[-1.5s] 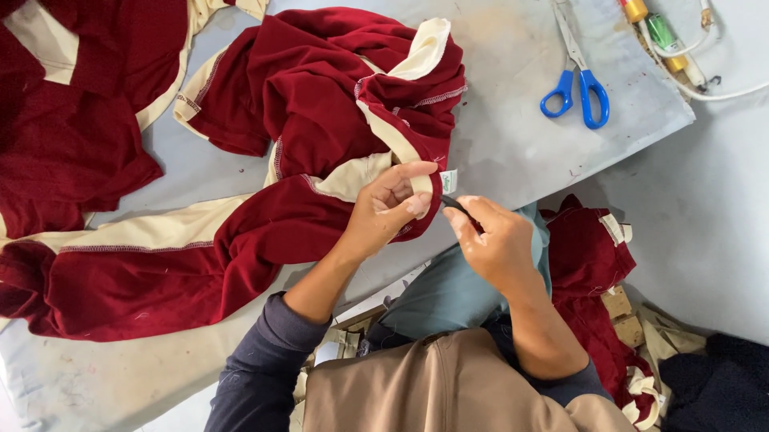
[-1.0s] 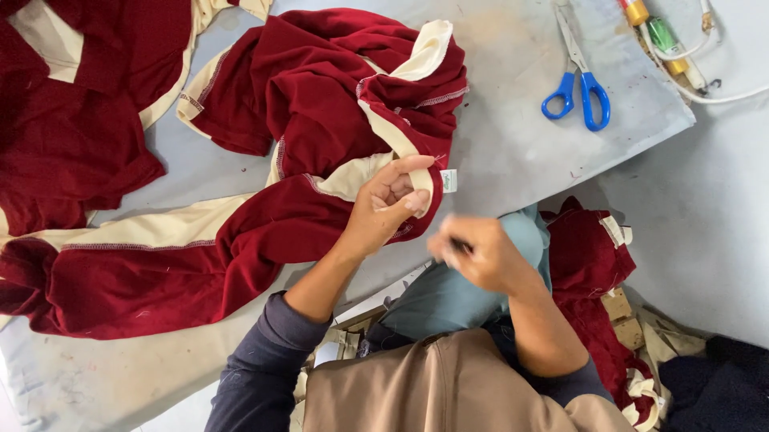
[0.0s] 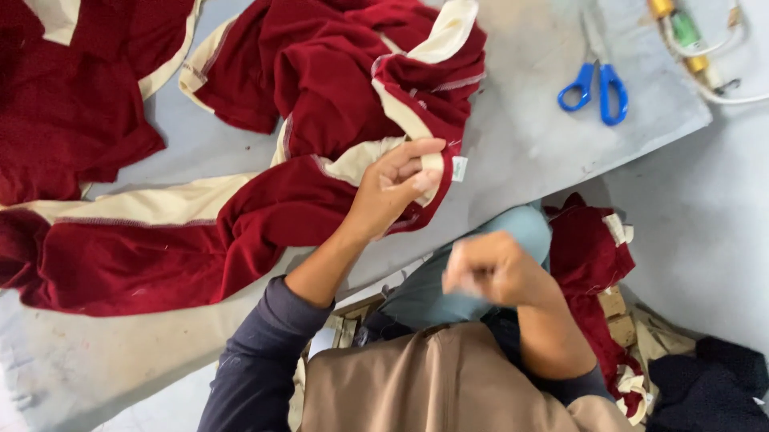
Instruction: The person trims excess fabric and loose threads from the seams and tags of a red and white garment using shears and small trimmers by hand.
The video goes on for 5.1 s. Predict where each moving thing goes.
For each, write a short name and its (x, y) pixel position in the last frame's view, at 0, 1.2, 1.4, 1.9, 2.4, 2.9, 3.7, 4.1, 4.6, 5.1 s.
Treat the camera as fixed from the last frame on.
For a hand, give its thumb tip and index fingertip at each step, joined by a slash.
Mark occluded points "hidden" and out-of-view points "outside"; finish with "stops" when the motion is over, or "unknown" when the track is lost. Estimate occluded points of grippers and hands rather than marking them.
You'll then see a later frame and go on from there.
small green and red thread snips: (481, 277) (475, 190) (487, 198) (480, 165) (480, 203) (519, 179) (498, 181) (455, 207) (449, 197) (465, 200)
left hand: (432, 175)/(436, 146) (434, 200)/(445, 161) (437, 201)/(436, 148) (435, 198)/(397, 117) (435, 172)/(430, 157) (420, 166)/(423, 148) (425, 165)/(425, 141) stops
right hand: (451, 270)/(452, 279) (457, 189)/(465, 186) (465, 192)/(469, 190) (448, 162)/(457, 151) (445, 201)/(442, 212) (489, 176)/(491, 169) (487, 189)/(469, 191) (434, 197)/(434, 195) (437, 197)/(447, 191) (442, 194)/(451, 195)

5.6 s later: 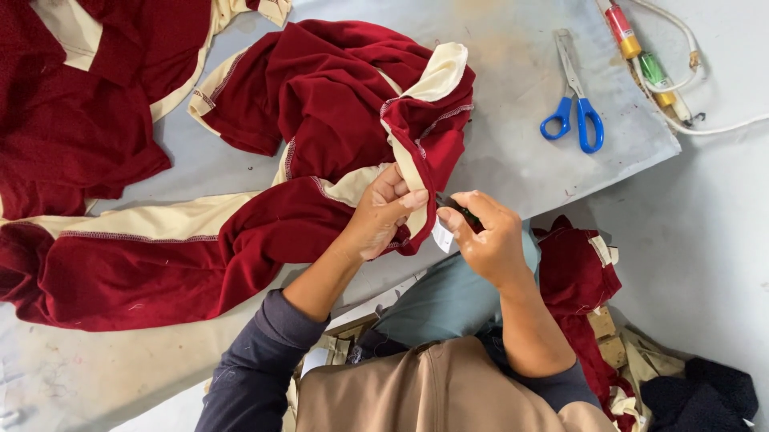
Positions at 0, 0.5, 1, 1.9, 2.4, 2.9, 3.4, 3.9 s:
red and cream long-sleeve shirt: (340, 138) (342, 137) (342, 139) (339, 138) (341, 138) (341, 137) (340, 138) (357, 142)
small green and red thread snips: (463, 212) (479, 215) (477, 204) (471, 235) (466, 208) (501, 246) (492, 191) (569, 175)
left hand: (425, 194)/(423, 172) (436, 202)/(430, 189) (433, 201)/(435, 196) (429, 195)/(435, 195) (435, 200)/(441, 196) (437, 210)/(440, 202) (441, 224)/(444, 182) (387, 168)/(394, 158)
right hand: (440, 208)/(452, 207) (448, 216)/(457, 233) (457, 194)/(452, 204) (450, 237)/(449, 231) (452, 202)/(460, 200) (481, 229)/(470, 256) (459, 186)/(462, 185) (546, 166)/(541, 158)

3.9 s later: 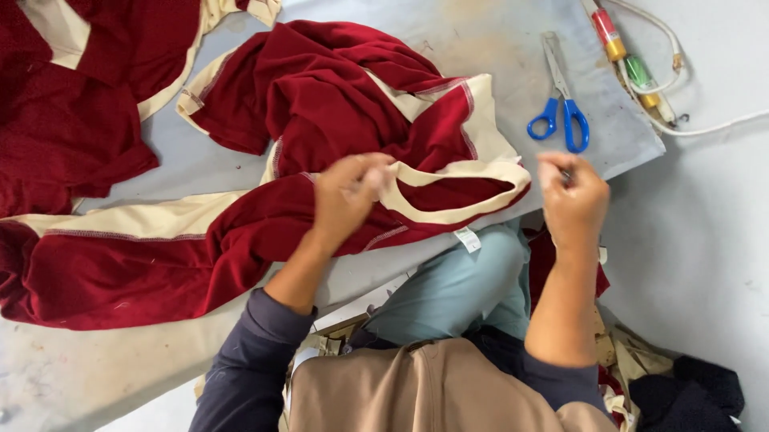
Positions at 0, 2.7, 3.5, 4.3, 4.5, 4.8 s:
red and cream long-sleeve shirt: (354, 144) (345, 76) (365, 83) (361, 75) (326, 79) (313, 92)
small green and red thread snips: (565, 176) hidden (667, 77) stops
blue-handled scissors: (559, 94) (559, 94) (559, 94) (559, 94) (559, 94) (578, 79)
left hand: (385, 170)/(392, 160) (214, 6)/outside (252, 208)/(249, 204) (151, 194)/(167, 209) (59, 171)/(50, 170) (293, 204)/(299, 193)
right hand: (542, 167)/(536, 159) outside (584, 26)/(589, 12) (545, 148)/(541, 152) (532, 157)/(520, 150) (563, 110)/(580, 101)

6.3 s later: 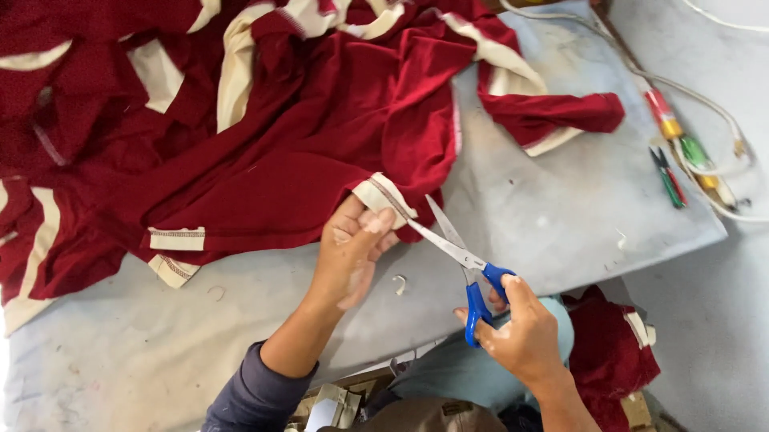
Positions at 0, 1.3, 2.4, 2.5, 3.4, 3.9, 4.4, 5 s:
red and cream long-sleeve shirt: (330, 144) (334, 145) (372, 147) (388, 142) (379, 149) stops
blue-handled scissors: (470, 263) (444, 251) (504, 267) (540, 264) (550, 245) (543, 243) (539, 238) (553, 254)
left hand: (390, 215)/(392, 189) (386, 224)/(387, 190) (424, 214)/(419, 185) (460, 206)/(456, 168) (451, 194)/(450, 160) (442, 193)/(441, 157) (446, 198)/(445, 163) (446, 198)/(447, 161)
right hand: (459, 316)/(488, 288) (448, 291)/(478, 299) (441, 290)/(474, 286) (456, 284)/(487, 281) (465, 273)/(490, 261) (471, 277)/(490, 269) (477, 272)/(494, 269) (473, 261)/(488, 267)

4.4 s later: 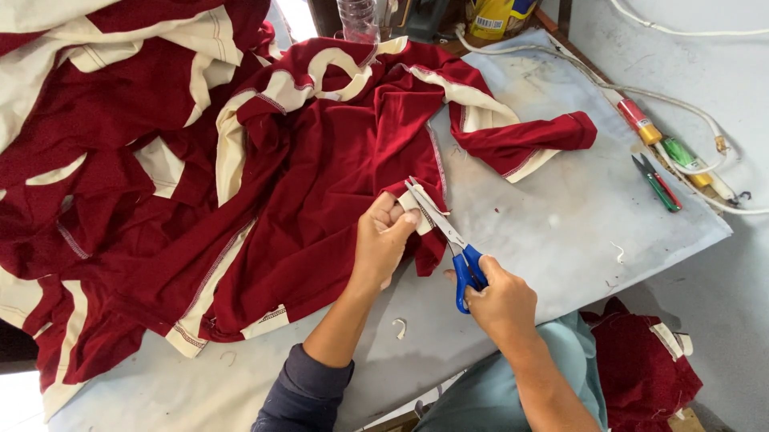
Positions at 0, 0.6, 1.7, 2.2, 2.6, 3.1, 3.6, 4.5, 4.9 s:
red and cream long-sleeve shirt: (342, 184) (344, 185) (324, 179) (319, 177) (311, 177) (303, 175) (317, 172) stops
blue-handled scissors: (455, 240) (470, 254) (410, 151) (419, 186) (412, 182) (403, 224) (409, 237) (419, 239) (419, 233)
left hand: (415, 217)/(411, 185) (415, 217)/(411, 184) (335, 188)/(347, 185) (358, 191)/(368, 194) (370, 212)/(382, 212) (332, 203)/(333, 191) (338, 212)/(337, 198) (359, 218)/(347, 191) (370, 222)/(361, 194)
right hand: (462, 282)/(476, 277) (455, 273)/(470, 276) (393, 204)/(416, 191) (404, 231)/(409, 228) (390, 231)/(402, 223) (402, 268)/(422, 260) (424, 272)/(436, 259) (424, 275)/(443, 268) (431, 271)/(445, 264)

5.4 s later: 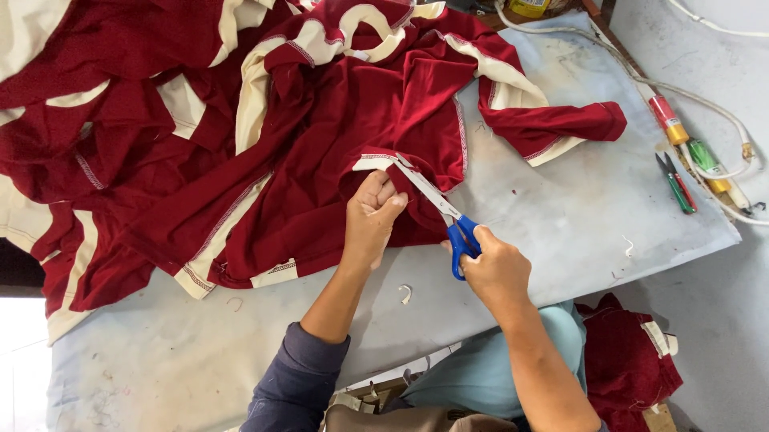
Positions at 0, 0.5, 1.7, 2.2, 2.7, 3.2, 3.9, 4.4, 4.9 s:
blue-handled scissors: (449, 212) (492, 188) (442, 210) (442, 213) (446, 216) (444, 212) (445, 211) stops
left hand: (401, 203)/(397, 178) (389, 175)/(387, 178) (363, 166)/(357, 151) (368, 172)/(373, 166) (361, 176)/(365, 163) (386, 191)/(381, 160) (399, 195)/(397, 166) (397, 187)/(392, 161) (395, 201)/(394, 176)
right hand: (462, 253)/(469, 248) (460, 221)/(473, 229) (436, 251)/(460, 242) (447, 253)/(465, 242) (467, 255)/(473, 248) (455, 250)/(468, 241) (455, 247)/(467, 240) (450, 246)/(467, 241) (461, 247)/(471, 247)

